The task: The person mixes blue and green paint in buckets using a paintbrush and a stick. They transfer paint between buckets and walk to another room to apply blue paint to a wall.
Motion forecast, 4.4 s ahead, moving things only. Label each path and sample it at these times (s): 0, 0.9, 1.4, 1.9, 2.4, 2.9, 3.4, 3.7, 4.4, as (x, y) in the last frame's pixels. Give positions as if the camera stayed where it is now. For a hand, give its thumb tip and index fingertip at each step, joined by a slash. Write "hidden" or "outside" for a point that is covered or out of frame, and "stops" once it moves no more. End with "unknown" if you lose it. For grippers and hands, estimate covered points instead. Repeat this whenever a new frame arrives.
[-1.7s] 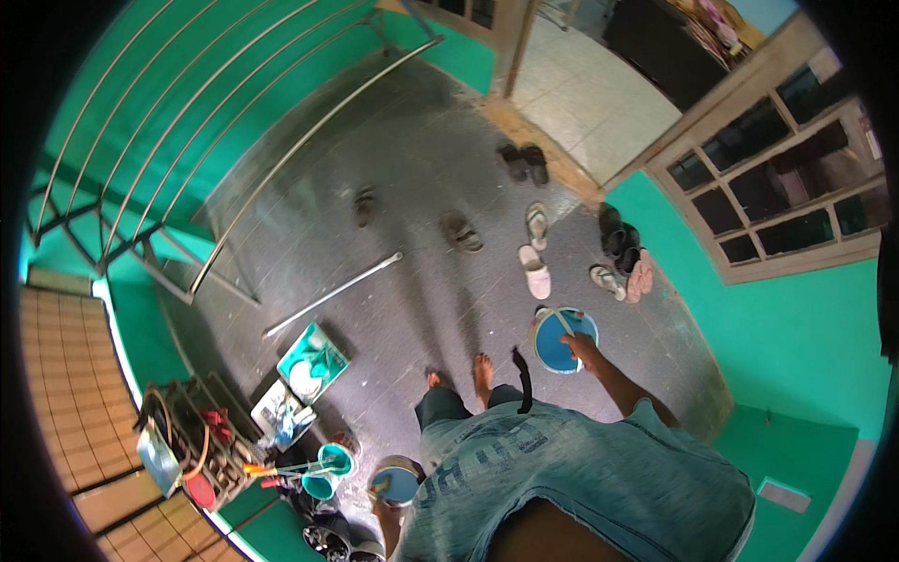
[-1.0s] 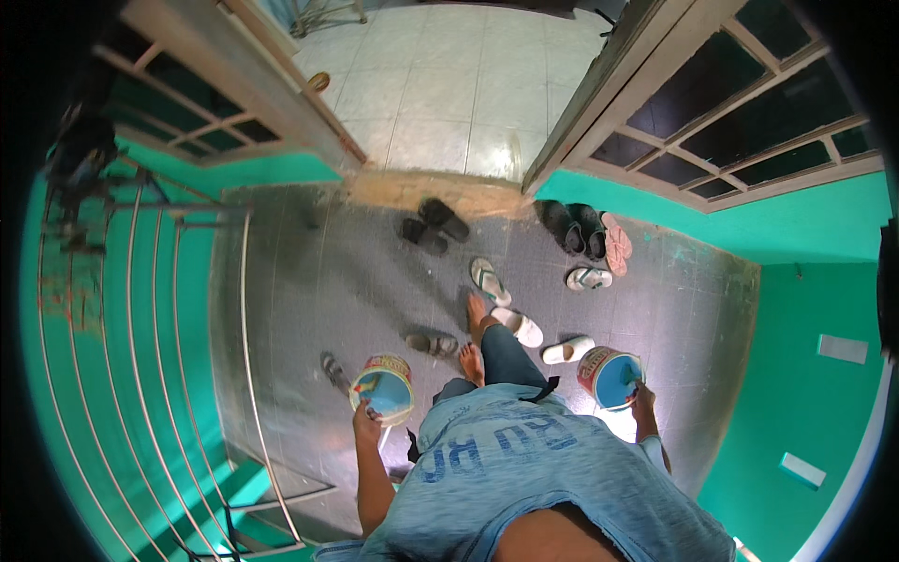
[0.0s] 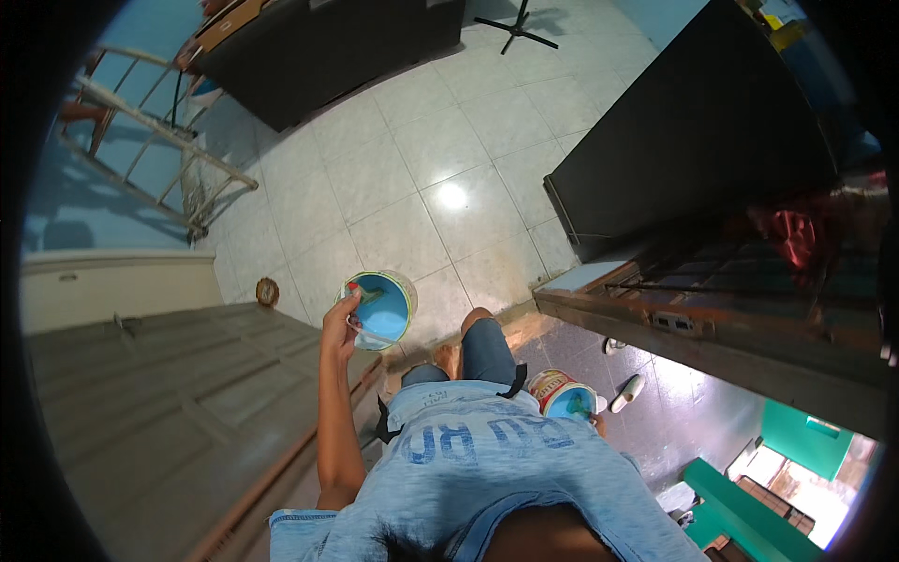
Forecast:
paint bucket with blue paint and a paintbrush: (379, 308) (350, 151) (426, 71) (497, 37) (565, 17) (580, 9) outside outside outside
paint bucket with blue paint and a white handle: (565, 398) (526, 188) (581, 67) (636, 61) (655, 37) outside outside outside outside
left hand: (356, 293)/(357, 297) (345, 141)/(345, 147) (411, 64)/(412, 71) (492, 33)/(493, 35) (559, 14)/(559, 16) (578, 9)/(581, 9) outside outside outside
right hand: (589, 414)/(586, 418) (544, 193)/(541, 197) (593, 67)/(590, 73) (654, 61)/(651, 65) (663, 35)/(662, 37) outside outside outside outside

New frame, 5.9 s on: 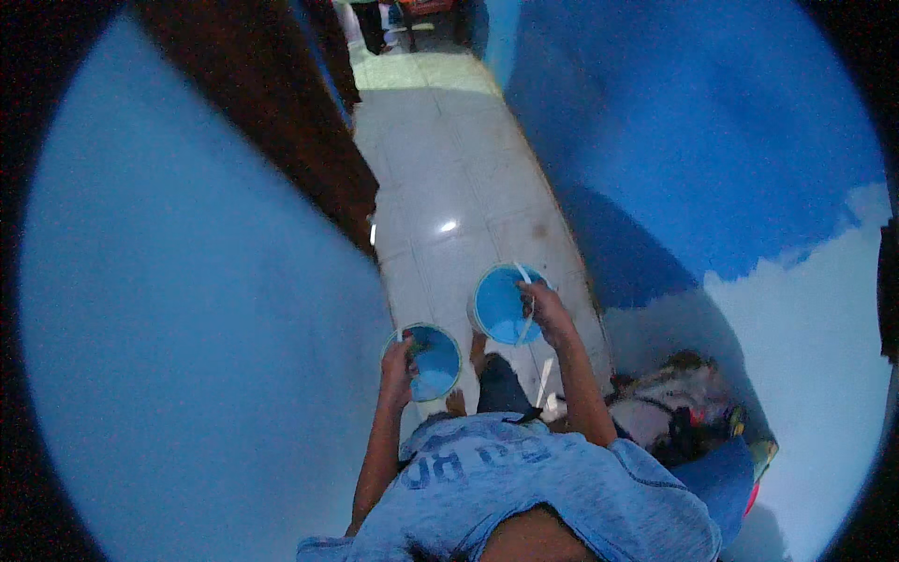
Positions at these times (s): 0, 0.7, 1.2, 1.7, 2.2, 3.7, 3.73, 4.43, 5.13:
paint bucket with blue paint and a paintbrush: (427, 361) (385, 174) (378, 123) (375, 124) (371, 116) (524, 114) (524, 116) hidden hidden
paint bucket with blue paint and a white handle: (510, 303) (519, 186) (490, 140) (454, 120) (430, 111) hidden hidden hidden (457, 33)
left hand: (401, 330)/(405, 340) (358, 169)/(362, 175) (354, 123)/(358, 126) (350, 122)/(354, 125) (356, 111)/(358, 116) (538, 105)/(541, 110) (539, 106)/(541, 112) (607, 202)/(614, 208) (590, 150)/(597, 150)
right hand: (517, 276)/(518, 283) (516, 148)/(516, 156) (483, 110)/(486, 118) (446, 97)/(450, 101) (420, 87)/(432, 82) (477, 230)/(473, 232) (482, 223)/(479, 225) outside (680, 37)/(678, 4)

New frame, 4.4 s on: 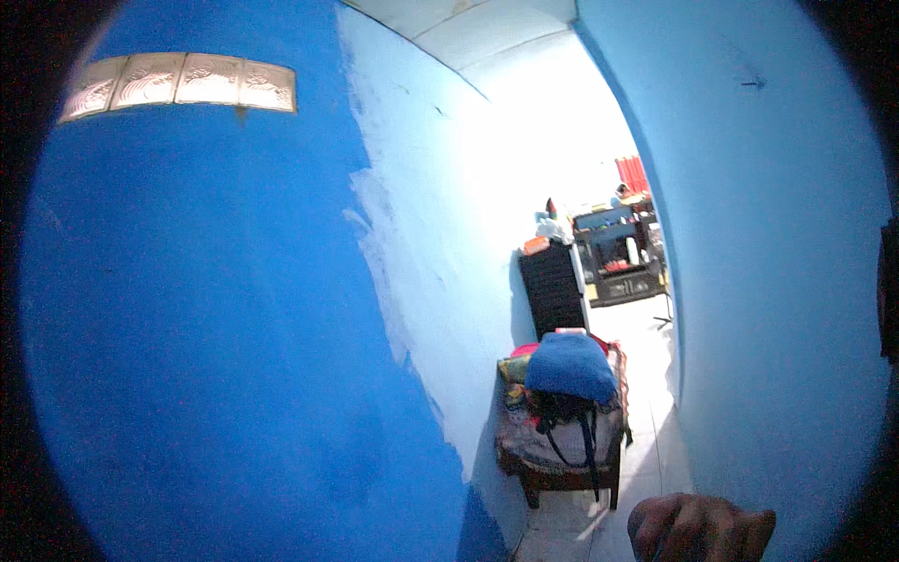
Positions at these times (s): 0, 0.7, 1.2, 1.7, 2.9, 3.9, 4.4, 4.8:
right hand: outside (512, 452)/(480, 451) (530, 561)/(528, 559) outside outside outside stops

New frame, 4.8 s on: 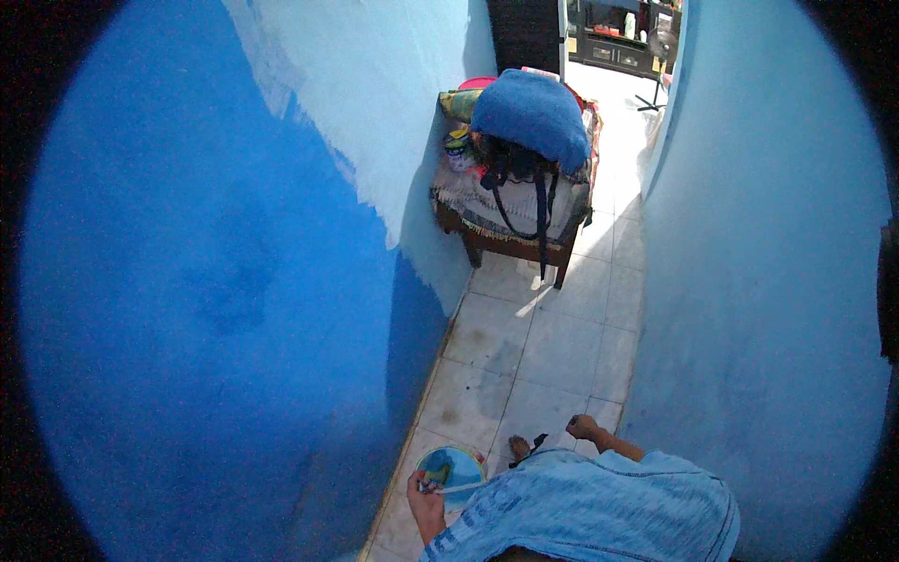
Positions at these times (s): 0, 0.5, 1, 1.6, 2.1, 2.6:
paint bucket with blue paint and a paintbrush: (452, 475) (450, 477) (451, 477) (426, 467) (429, 437) (445, 382)
left hand: (411, 472)/(418, 475) (412, 473)/(418, 475) (407, 473)/(415, 477) (380, 465)/(384, 469) (384, 427)/(389, 433) (415, 387)/(417, 387)
right hand: (565, 428)/(570, 427) (564, 432)/(568, 429) (568, 432)/(574, 432) (590, 432)/(594, 434) (602, 439)/(603, 443) (607, 377)/(609, 382)

